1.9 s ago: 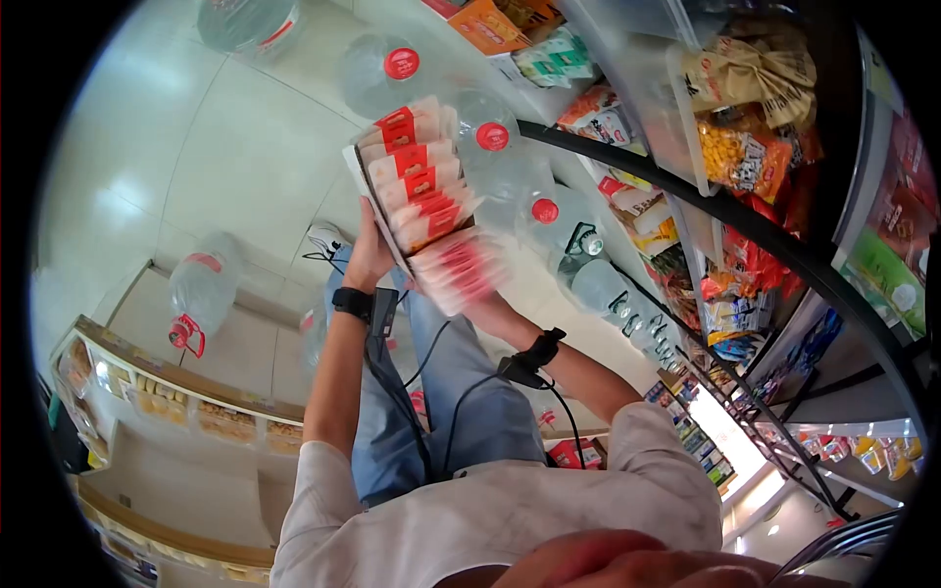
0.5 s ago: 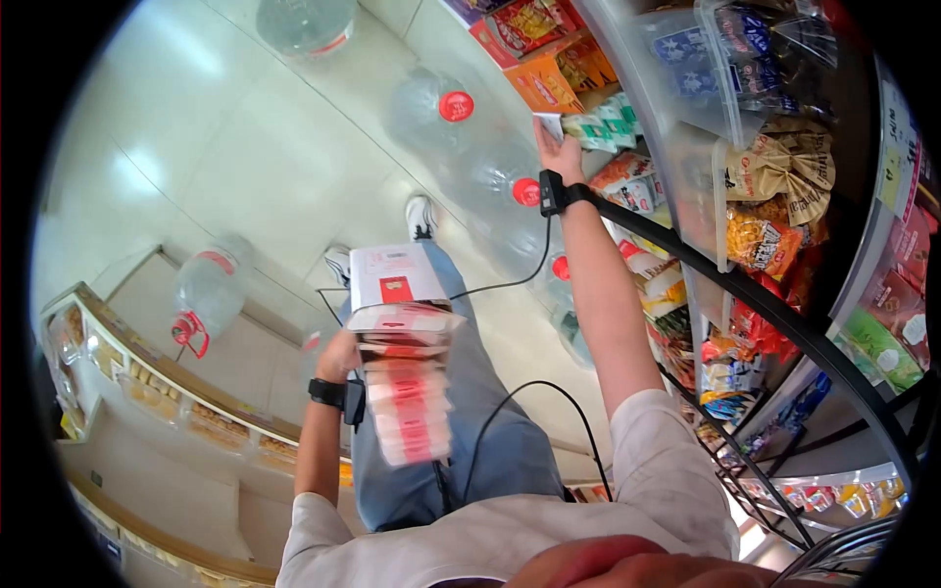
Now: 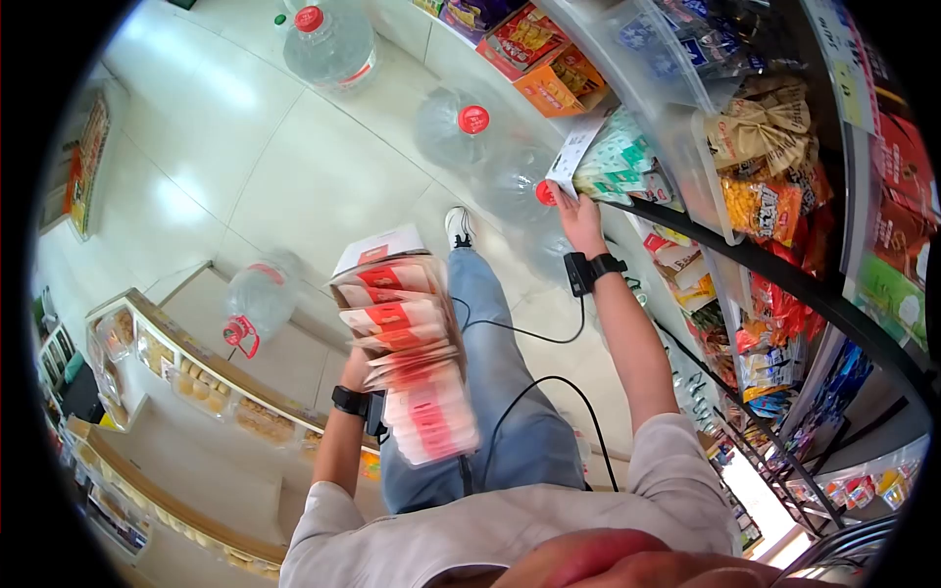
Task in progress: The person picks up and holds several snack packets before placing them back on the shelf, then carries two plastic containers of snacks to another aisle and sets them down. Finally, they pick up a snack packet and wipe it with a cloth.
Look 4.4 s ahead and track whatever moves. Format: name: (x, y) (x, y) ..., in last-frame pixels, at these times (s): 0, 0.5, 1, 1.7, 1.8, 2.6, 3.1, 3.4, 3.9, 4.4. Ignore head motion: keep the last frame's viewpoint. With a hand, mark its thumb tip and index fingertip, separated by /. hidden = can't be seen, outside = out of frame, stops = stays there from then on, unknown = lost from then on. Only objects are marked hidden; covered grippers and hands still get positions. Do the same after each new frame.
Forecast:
box of red-and-white snack packets: (404, 341) (322, 372) hidden hidden hidden hidden hidden hidden hidden (149, 559)
box of green-and-white snack packets: (610, 159) (595, 218) hidden hidden hidden hidden hidden hidden hidden (137, 559)
left hand: (362, 324)/(390, 319) (280, 371)/(322, 346) unknown
right hand: (575, 191)/(564, 176) (583, 278)/(578, 258) (493, 501)/(433, 355) unknown

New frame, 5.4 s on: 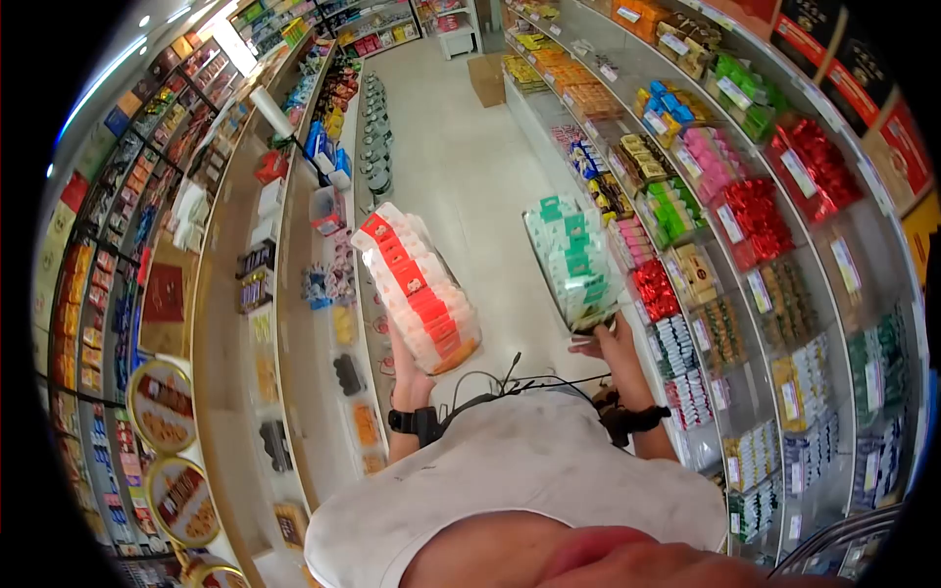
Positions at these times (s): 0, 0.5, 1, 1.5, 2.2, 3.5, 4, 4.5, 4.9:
box of red-and-white snack packets: (416, 291) (425, 129) (449, 61) (487, 5) (520, 6) outside (540, 2) (545, 5) (556, 11)
box of green-and-white snack packets: (572, 265) (539, 95) (535, 37) (556, 13) (556, 14) (571, 23) stops
left hand: (397, 314)/(424, 300) (420, 141)/(441, 138) (440, 70)/(454, 71) (486, 6)/(495, 9) (509, 1)/(518, 7) outside outside/(543, 5) outside/(551, 5) (553, 1)/(560, 7)
right hand: (594, 328)/(594, 309) (547, 124)/(548, 123) (533, 52)/(535, 54) (549, 22)/(557, 24) (536, 17)/(540, 21) (536, 4)/(550, 11) outside (535, 5)/(554, 2) (547, 12)/(567, 14)

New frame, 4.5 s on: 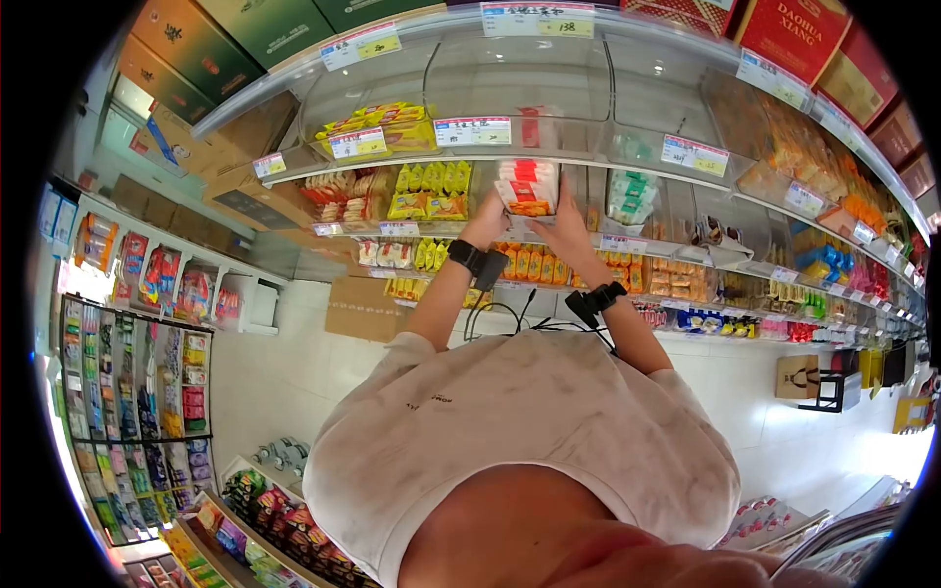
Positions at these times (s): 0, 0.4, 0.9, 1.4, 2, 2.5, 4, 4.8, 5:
box of red-and-white snack packets: (528, 191) (541, 182) (548, 187) stops
red-and-orange snack packet: hidden hidden hidden (539, 206) (570, 203) (592, 220) (375, 270) stops
red-and-orange snack packet: hidden hidden hidden hidden hidden hidden (534, 199) (541, 219) (546, 204)
gray cloth: (731, 254) (731, 254) (731, 254) (731, 254) (731, 254) (743, 248) (559, 228) (552, 242) (558, 235)
left hand: (511, 176)/(530, 176) (515, 162)/(540, 163) (503, 189)/(521, 193) (535, 223)/(528, 216) (558, 208)/(548, 205) (577, 219)/(566, 215) (349, 272)/(352, 263) (364, 257)/(366, 248) (369, 260)/(371, 251)
right hand: (529, 220)/(565, 175) (534, 203)/(571, 171) (558, 240)/(581, 204) (652, 298)/(653, 287) (724, 263)/(742, 226) (745, 250)/(747, 234) (561, 219)/(556, 200) (557, 234)/(548, 213) (563, 225)/(558, 206)

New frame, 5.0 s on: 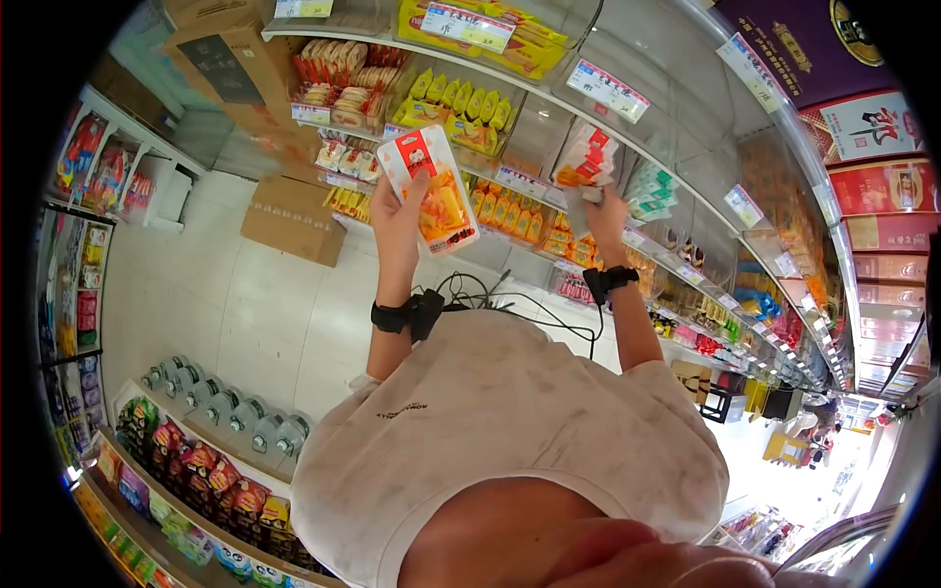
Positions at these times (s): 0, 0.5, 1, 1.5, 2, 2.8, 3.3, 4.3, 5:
red-and-orange snack packet: (429, 191) (535, 225) (583, 176) hidden hidden hidden hidden hidden hidden
red-and-orange snack packet: (579, 173) (589, 187) (586, 185) (583, 183) (588, 182) (576, 203) (557, 201) (541, 212) (659, 270)
gray cloth: (582, 207) (588, 210) (602, 209) (599, 210) (617, 208) (629, 204) (599, 232) (615, 195) (680, 312)
left hand: (426, 172)/(422, 160) (520, 243)/(523, 237) (557, 223)/(563, 222) (571, 217)/(579, 211) (575, 212)/(584, 205) (586, 208)/(581, 191) (545, 212)/(518, 177) (542, 227)/(553, 220) (674, 289)/(662, 236)
right hand: (590, 200)/(593, 181) (600, 196)/(602, 179) (612, 205)/(608, 182) (605, 203)/(601, 180) (625, 204)/(623, 176) (651, 212)/(639, 200) (566, 228)/(571, 208) (600, 215)/(584, 195) (671, 362)/(671, 301)

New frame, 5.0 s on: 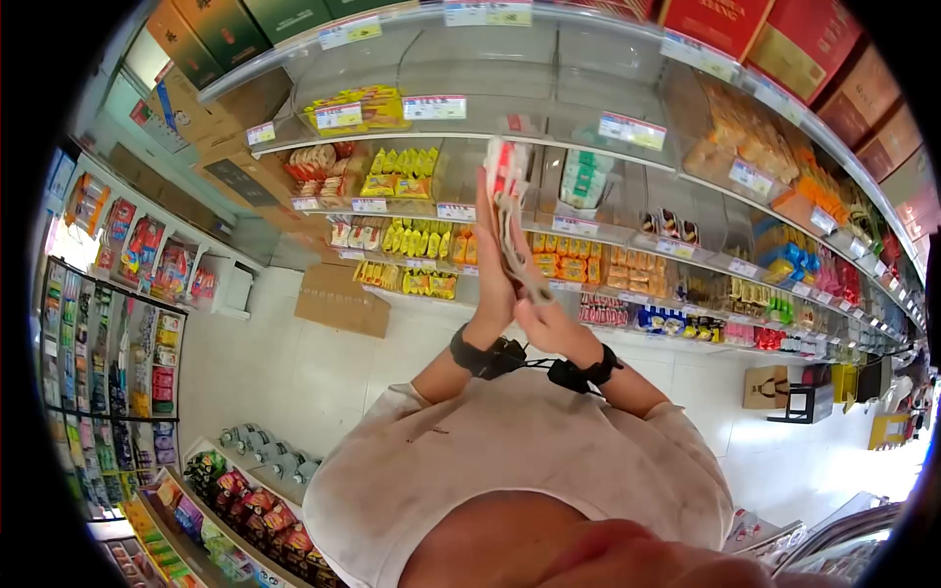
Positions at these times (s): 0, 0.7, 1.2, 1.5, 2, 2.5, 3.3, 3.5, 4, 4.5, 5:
red-and-orange snack packet: (501, 220) (629, 292) (690, 300) (670, 314) (621, 269) (516, 228) (401, 225) (387, 226) (415, 241) (435, 243) (455, 222)
gray cloth: (519, 247) (671, 287) (694, 266) (689, 260) (680, 261) (534, 253) (473, 253) (448, 258) (484, 253) (472, 266) (470, 283)
left hand: (474, 221)/(483, 188) (635, 295)/(626, 258) (703, 328)/(696, 261) (677, 312)/(678, 288) (617, 266)/(613, 254) (508, 252)/(533, 233) (390, 227)/(397, 225) (388, 230)/(394, 218) (410, 240)/(418, 227) (427, 242)/(432, 226) (464, 240)/(490, 236)
right hand: (515, 298)/(506, 240) (688, 319)/(652, 248) (677, 305)/(675, 258) (699, 280)/(686, 257) (703, 255)/(680, 238) (530, 262)/(542, 221) (466, 247)/(467, 240) (428, 262)/(435, 248) (481, 246)/(489, 233) (449, 269)/(453, 261) (471, 288)/(469, 233)

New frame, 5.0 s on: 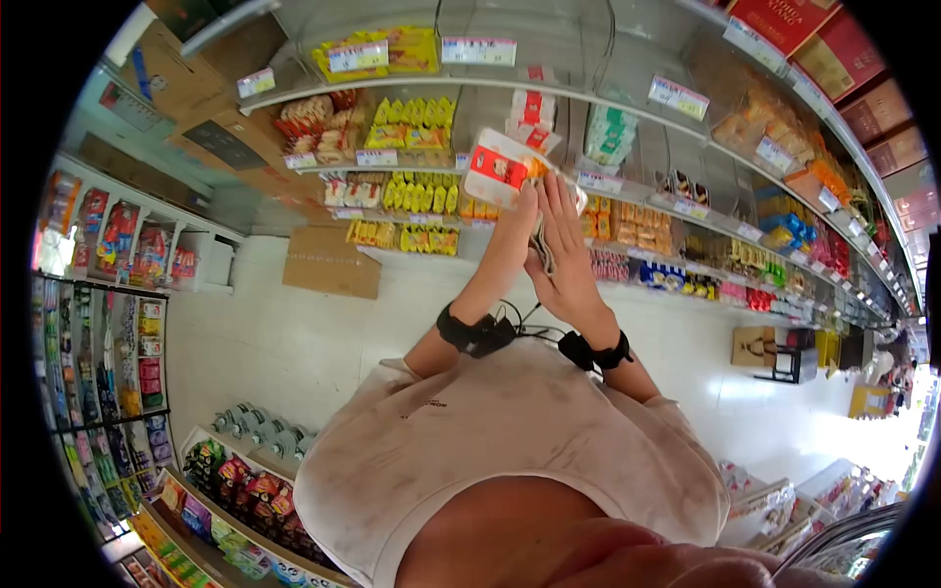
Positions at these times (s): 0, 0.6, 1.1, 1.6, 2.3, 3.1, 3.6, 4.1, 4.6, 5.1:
red-and-orange snack packet: (518, 173) (641, 202) (693, 230) (643, 201) (442, 229) (447, 264) (574, 276) (669, 260) (635, 251) (491, 166)
gray cloth: (543, 240) (682, 240) (721, 271) (648, 283) (465, 259) (449, 240) (623, 251) (677, 291) (663, 269) (570, 172)
left hand: (534, 193)/(551, 190) (656, 200)/(654, 199) (708, 226)/(695, 214) (654, 215)/(640, 188) (426, 243)/(460, 217) (424, 249)/(462, 220) (581, 261)/(572, 225) (674, 285)/(661, 254) (642, 244)/(637, 225) (484, 188)/(494, 192)
right hand: (538, 245)/(546, 186) (668, 242)/(669, 217) (714, 266)/(708, 254) (657, 292)/(660, 262) (469, 267)/(476, 225) (442, 266)/(453, 213) (604, 261)/(609, 233) (662, 303)/(691, 263) (652, 280)/(643, 261) (570, 175)/(575, 155)

